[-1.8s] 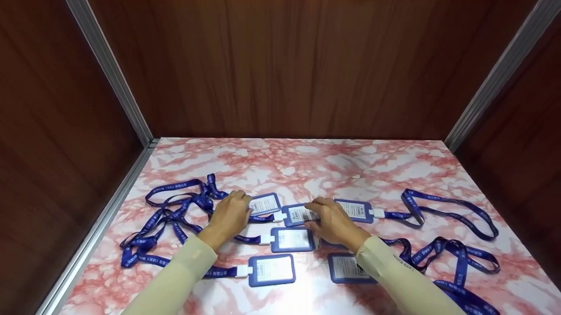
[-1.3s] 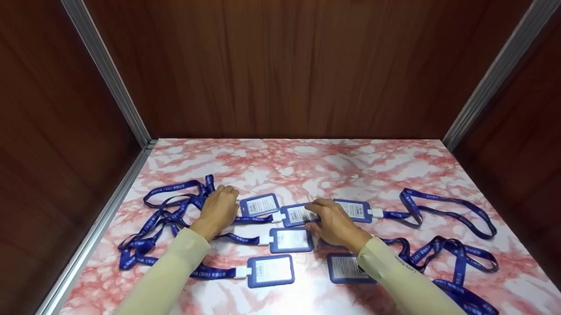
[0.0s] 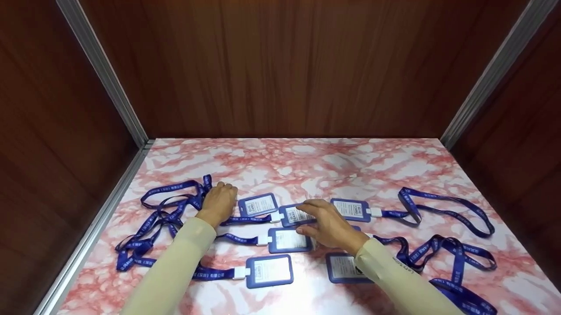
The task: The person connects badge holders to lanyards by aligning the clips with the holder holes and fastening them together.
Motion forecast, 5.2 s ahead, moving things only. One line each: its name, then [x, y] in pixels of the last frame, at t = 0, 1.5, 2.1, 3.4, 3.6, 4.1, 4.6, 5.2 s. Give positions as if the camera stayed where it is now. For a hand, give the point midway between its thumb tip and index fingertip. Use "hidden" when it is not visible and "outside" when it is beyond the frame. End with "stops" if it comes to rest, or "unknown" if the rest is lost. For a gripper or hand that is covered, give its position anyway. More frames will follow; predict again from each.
left hand: [237, 196] [231, 200] [226, 204] [226, 211] stops
right hand: [300, 215] [298, 213] [297, 209] [291, 201] [289, 199] [287, 195] [283, 195] [276, 197]

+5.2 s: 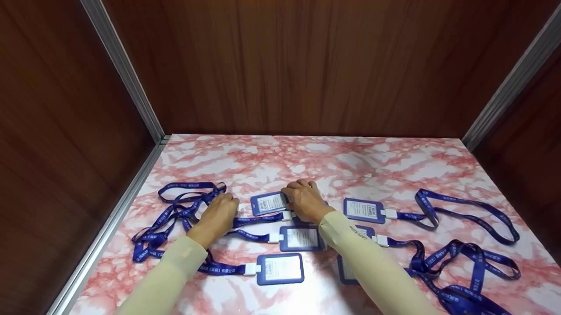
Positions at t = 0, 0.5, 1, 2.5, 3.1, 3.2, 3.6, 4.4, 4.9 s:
left hand: [238, 210] [237, 210] [240, 207] [247, 209] [249, 208] stops

